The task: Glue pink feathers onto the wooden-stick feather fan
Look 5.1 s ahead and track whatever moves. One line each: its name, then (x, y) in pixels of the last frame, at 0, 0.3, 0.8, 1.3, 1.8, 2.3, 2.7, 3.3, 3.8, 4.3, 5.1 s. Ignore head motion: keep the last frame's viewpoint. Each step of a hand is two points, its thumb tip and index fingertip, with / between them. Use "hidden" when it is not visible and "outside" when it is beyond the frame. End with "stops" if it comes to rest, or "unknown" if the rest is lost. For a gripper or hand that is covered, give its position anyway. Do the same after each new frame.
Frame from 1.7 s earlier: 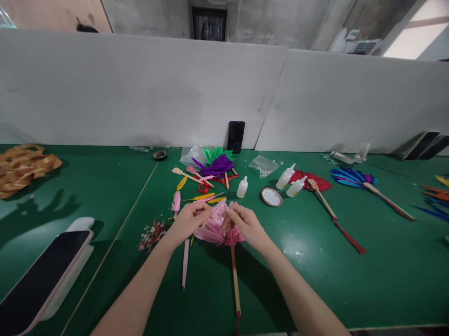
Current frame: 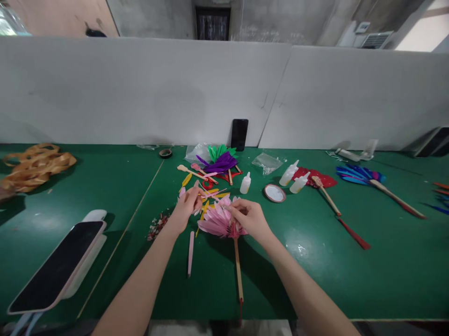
pink feather: (196, 189) (202, 196) (196, 193) (211, 200) (216, 199) (219, 200) (213, 196) (217, 200) (218, 201) (220, 205) (218, 207)
left hand: (200, 185)/(205, 197) (215, 197)/(210, 208) (206, 192)/(204, 201) (220, 202)/(215, 208) (224, 204)/(217, 212) (228, 206)/(215, 213) (220, 201)/(215, 206) (224, 205)/(216, 210) (226, 207)/(214, 213) (228, 211)/(218, 216) (210, 195)/(211, 198)
right hand: (226, 207)/(229, 214) (224, 210)/(230, 216) (259, 184)/(252, 197) (251, 195)/(247, 201) (243, 252)/(245, 224) (240, 254)/(241, 224) (240, 254)/(241, 225) (235, 250)/(233, 223) (234, 251)/(231, 224) unknown

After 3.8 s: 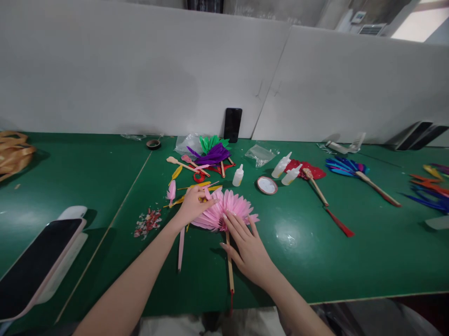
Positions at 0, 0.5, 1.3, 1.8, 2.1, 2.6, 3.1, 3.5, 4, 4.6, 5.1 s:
pink feather: (208, 195) (211, 199) (208, 201) (208, 201) (208, 201) (208, 201) (211, 199) (214, 199) (214, 200) stops
left hand: (217, 201)/(204, 207) (219, 205)/(209, 210) (200, 189)/(201, 192) (208, 195)/(208, 196) (210, 193)/(210, 194) (205, 188)/(207, 192) (213, 197)/(211, 198) (217, 199)/(210, 204) (218, 198)/(210, 205) (215, 206)/(210, 209) (217, 205)/(212, 207)

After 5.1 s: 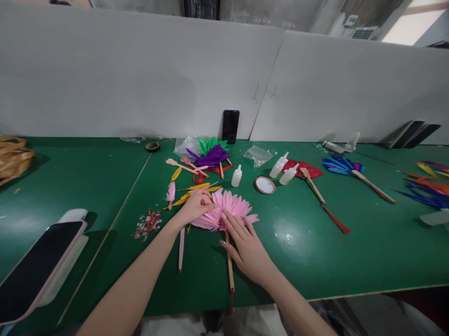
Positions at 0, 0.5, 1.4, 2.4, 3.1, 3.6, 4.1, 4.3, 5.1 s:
left hand: (217, 205)/(212, 208) (218, 206)/(211, 207) (202, 186)/(206, 193) (207, 194)/(207, 197) (190, 182)/(191, 186) (242, 249)/(244, 218) (239, 245)/(240, 215) (240, 247)/(240, 217) (241, 250)/(240, 219)

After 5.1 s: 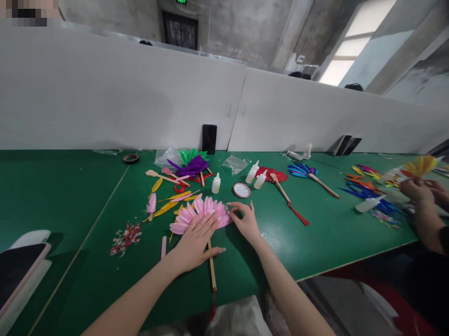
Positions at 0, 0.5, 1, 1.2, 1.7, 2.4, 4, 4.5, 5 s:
left hand: (222, 251)/(221, 223) (219, 243)/(220, 217) (188, 204)/(190, 199) (194, 203)/(194, 200) (195, 202)/(195, 207) (191, 202)/(191, 204) unknown
right hand: (232, 212)/(228, 206) (233, 210)/(232, 205) (205, 237)/(206, 212) (201, 244)/(200, 216) (199, 246)/(198, 218) (199, 245)/(200, 220) stops

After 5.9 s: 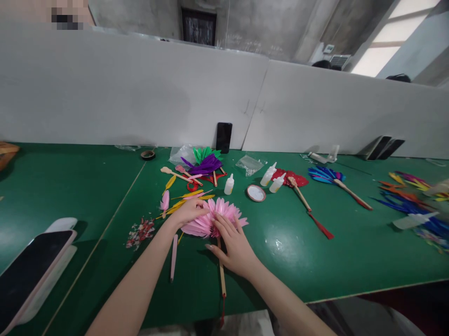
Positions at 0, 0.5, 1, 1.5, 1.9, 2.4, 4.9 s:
left hand: (210, 211)/(202, 214) (211, 208)/(205, 214) (211, 209)/(205, 214) (210, 207)/(206, 213) (206, 206)/(202, 212) (209, 193)/(208, 202) (186, 272)/(187, 266)

